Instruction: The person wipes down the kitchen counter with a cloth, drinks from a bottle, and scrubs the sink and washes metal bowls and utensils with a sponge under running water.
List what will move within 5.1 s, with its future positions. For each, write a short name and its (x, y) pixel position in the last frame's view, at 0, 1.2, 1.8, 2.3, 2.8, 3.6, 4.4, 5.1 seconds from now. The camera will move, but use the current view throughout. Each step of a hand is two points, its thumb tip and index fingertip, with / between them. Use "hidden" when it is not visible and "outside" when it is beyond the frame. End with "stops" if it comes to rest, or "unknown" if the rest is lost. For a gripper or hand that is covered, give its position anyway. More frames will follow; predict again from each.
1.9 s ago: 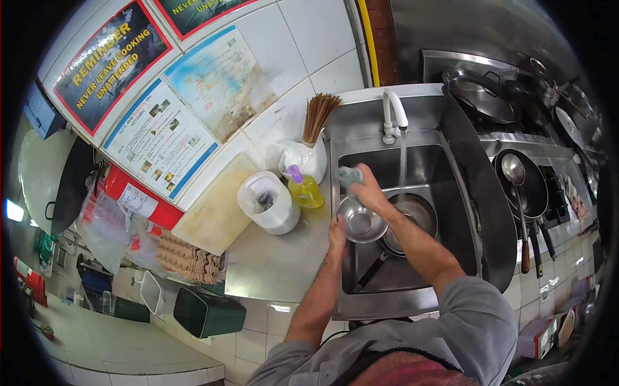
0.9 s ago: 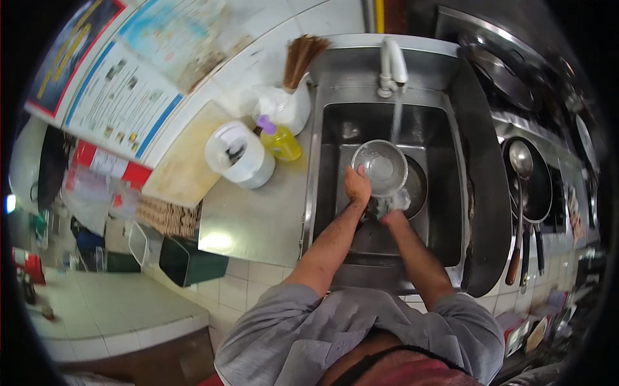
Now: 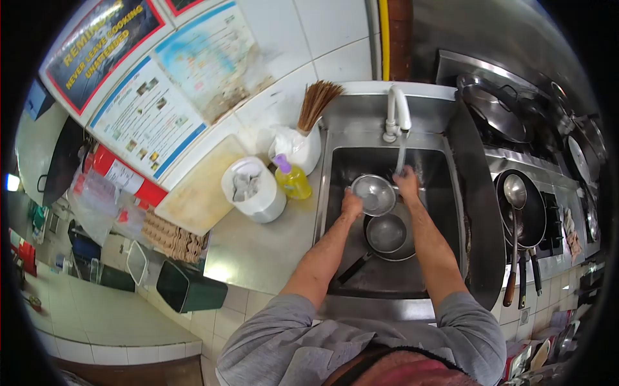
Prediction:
small steel bowl: (372, 195) (391, 171) (398, 188) (394, 182) (364, 235) (356, 303) outside outside
left hand: (357, 199)/(351, 189) (390, 169)/(396, 157) (379, 182)/(379, 176) (381, 180)/(383, 178) (348, 237)/(349, 237) (353, 276)/(360, 276) (483, 384)/(487, 381) (487, 383)/(487, 383)
right hand: (394, 176)/(400, 167) (404, 168)/(405, 162) (396, 156)/(396, 153) (402, 132)/(406, 123) (409, 168)/(406, 174) outside/(411, 379) unknown

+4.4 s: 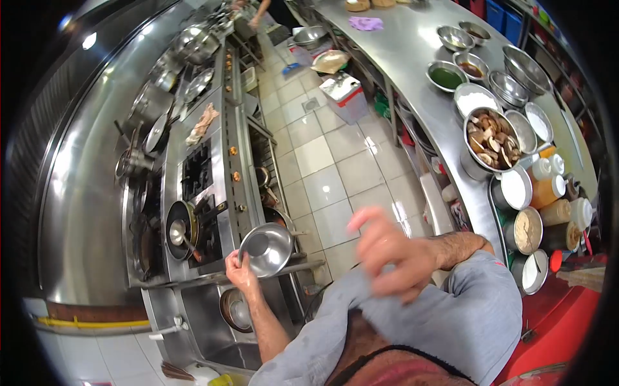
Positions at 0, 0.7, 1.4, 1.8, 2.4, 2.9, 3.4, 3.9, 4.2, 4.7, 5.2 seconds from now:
small steel bowl: (265, 250) (314, 193) (293, 140) (333, 92) (417, 35) stops
shiny steel bowl: (509, 89) (509, 89) (509, 89) (509, 89) (509, 89) (509, 89) (508, 87) (505, 76) (512, 77) (510, 76) (513, 99)
left hand: (245, 253)/(239, 253) (294, 189)/(290, 193) (285, 135)/(281, 138) (320, 84)/(319, 86) (388, 45)/(388, 48) (389, 43)/(390, 45) (397, 45)/(399, 47) (401, 51)/(403, 53) (399, 52)/(401, 55) (405, 54)/(406, 57) (401, 40)/(403, 46)
right hand: (388, 298)/(385, 290) (407, 153)/(418, 166) (284, 88)/(282, 87) (350, 72)/(357, 77) (460, 50)/(460, 50) (500, 85)/(500, 85) (492, 88)/(492, 85) (500, 67)/(500, 60) (515, 62)/(518, 57) (510, 62)/(510, 56) (512, 99)/(517, 106)

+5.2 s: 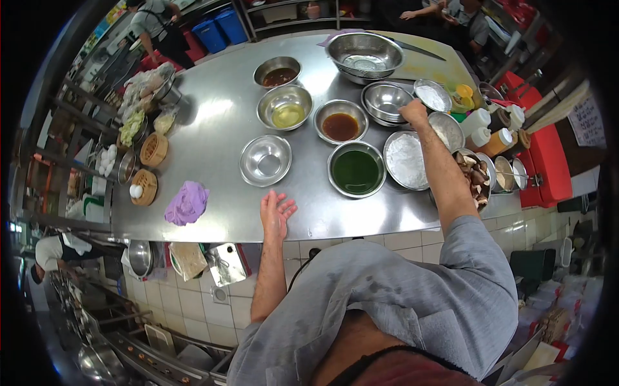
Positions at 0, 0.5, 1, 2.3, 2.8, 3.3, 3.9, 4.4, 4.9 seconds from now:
shiny steel bowl: (389, 99) (394, 92) (328, 142) outside outside outside outside outside outside
stack of steel bowls: (386, 108) (387, 99) (319, 150) outside outside (447, 385) hidden hidden (457, 371)
left hand: (271, 192)/(275, 193) (261, 179)/(261, 183) (267, 192)/(267, 187) outside outside/(497, 381) outside/(465, 385) outside outside outside
right hand: (405, 108)/(410, 106) (410, 103)/(409, 104) (349, 143)/(345, 123) outside outside outside outside (527, 384)/(525, 385) outside

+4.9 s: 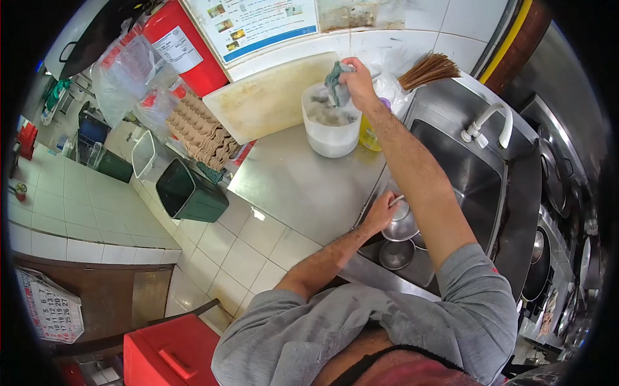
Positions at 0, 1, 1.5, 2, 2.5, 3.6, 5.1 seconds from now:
grey-green scouring pad: (338, 83) (321, 114) (365, 108) (440, 194) (428, 184) (452, 187) (446, 257)
shiny steel bowl: (400, 220) (394, 236) (403, 215) (443, 202) (437, 183) (452, 192) (422, 175)
left hand: (400, 203)/(397, 198) (390, 214)/(388, 208) (385, 195)/(383, 191) (431, 183)/(436, 183) (439, 172)/(441, 171) (456, 181)/(453, 172) (417, 215)/(407, 209)
right hand: (338, 80)/(338, 69) (329, 125)/(333, 119) (360, 96)/(356, 89) (438, 184)/(449, 176) (432, 193)/(435, 181) (446, 180)/(448, 176) (463, 246)/(459, 243)

